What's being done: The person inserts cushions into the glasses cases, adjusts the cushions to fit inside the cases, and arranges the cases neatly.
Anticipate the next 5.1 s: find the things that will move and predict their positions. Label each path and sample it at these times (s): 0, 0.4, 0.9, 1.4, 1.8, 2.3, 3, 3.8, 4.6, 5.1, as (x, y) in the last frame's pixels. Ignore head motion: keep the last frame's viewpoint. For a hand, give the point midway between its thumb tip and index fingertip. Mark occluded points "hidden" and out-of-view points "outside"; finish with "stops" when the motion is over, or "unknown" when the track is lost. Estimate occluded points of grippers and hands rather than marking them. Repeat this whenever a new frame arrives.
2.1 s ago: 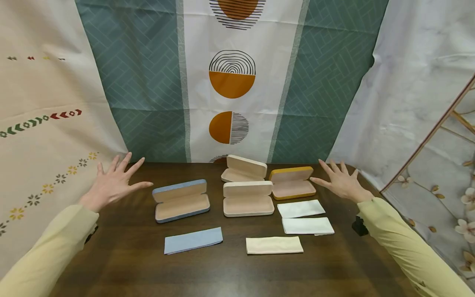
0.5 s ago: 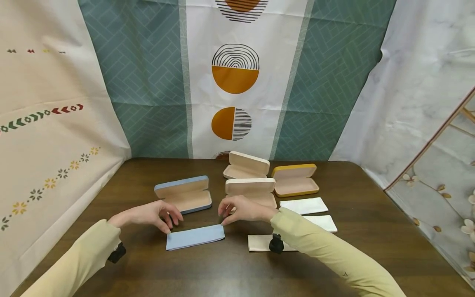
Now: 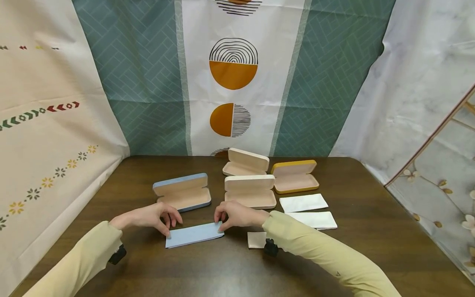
light blue folded cloth: (194, 235) (195, 235) (194, 226) (189, 205) (185, 200) (182, 199) stops
left hand: (173, 230) (171, 234) (169, 225) (166, 205) (161, 202) (156, 200) (159, 203) (160, 205) (153, 197) (153, 183)
right hand: (215, 228) (215, 227) (216, 220) (212, 199) (206, 195) (202, 194) (200, 193) (200, 194) (202, 186) (199, 177)

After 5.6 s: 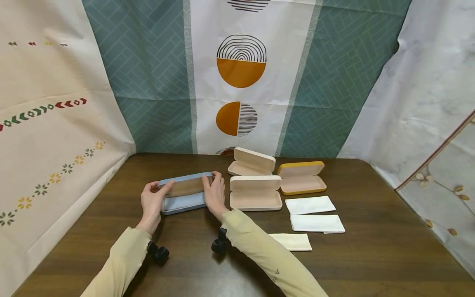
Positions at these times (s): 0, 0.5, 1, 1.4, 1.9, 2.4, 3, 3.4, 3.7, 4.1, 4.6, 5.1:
blue glasses case: (185, 193) (185, 192) (186, 194) (187, 195) (187, 197) (186, 197) (186, 197) (186, 195) (183, 193) (182, 186) stops
left hand: (163, 181) (163, 179) (163, 182) (163, 184) (163, 186) (164, 188) (163, 195) (162, 192) (161, 189) (160, 182) stops
right hand: (205, 174) (205, 176) (205, 180) (205, 182) (205, 184) (204, 187) (203, 197) (202, 195) (200, 192) (197, 186) (196, 183) (198, 180)

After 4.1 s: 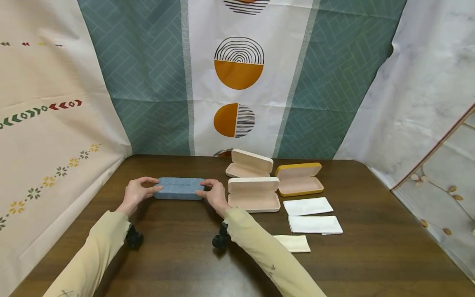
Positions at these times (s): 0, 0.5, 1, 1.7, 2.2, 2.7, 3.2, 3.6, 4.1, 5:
cream folded cloth: (292, 243) (292, 243) (292, 243) (292, 243) (292, 243) (292, 243) (292, 243) (284, 245) (284, 245) (273, 215)
left hand: (157, 184) (156, 181) (157, 181) (174, 159) (218, 176) (247, 217) (253, 234) (256, 238) (256, 241) (246, 209)
right hand: (195, 188) (194, 185) (196, 181) (206, 160) (234, 166) (272, 207) (295, 235) (299, 240) (300, 243) (290, 209)

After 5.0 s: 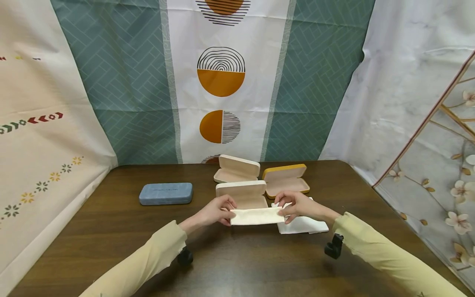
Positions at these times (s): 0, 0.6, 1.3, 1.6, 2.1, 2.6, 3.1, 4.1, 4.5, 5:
cream folded cloth: (257, 216) (246, 207) (243, 204) (243, 204) (242, 205) (241, 205) (241, 207) (237, 208) stops
left hand: (233, 213) (225, 208) (221, 205) (221, 206) (221, 206) (221, 207) (219, 206) (217, 187) stops
right hand: (276, 210) (265, 200) (260, 201) (260, 201) (258, 201) (258, 201) (260, 201) (262, 183) stops

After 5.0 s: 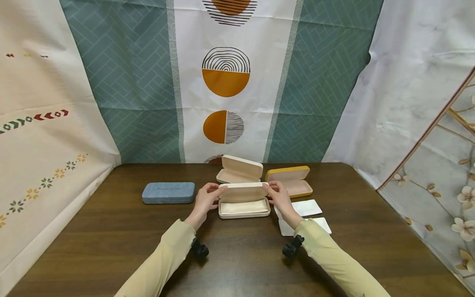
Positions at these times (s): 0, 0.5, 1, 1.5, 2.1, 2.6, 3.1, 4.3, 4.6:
right hand: (263, 185) (261, 187) (260, 190) (263, 193) (260, 193) (260, 194) (259, 196) stops

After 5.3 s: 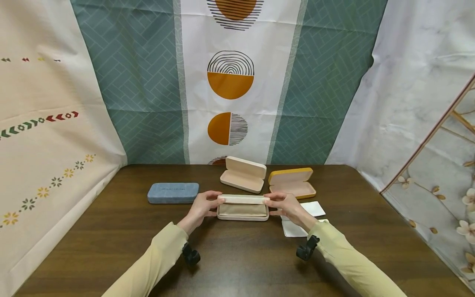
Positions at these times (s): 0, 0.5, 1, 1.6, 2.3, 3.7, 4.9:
cream glasses case: (243, 207) (243, 207) (243, 207) (242, 208) (243, 205) (215, 215) (167, 219)
left hand: (221, 196) (222, 197) (221, 197) (221, 198) (221, 200) (189, 214) (138, 217)
right hand: (263, 199) (263, 199) (263, 200) (263, 201) (263, 204) (235, 213) (188, 218)

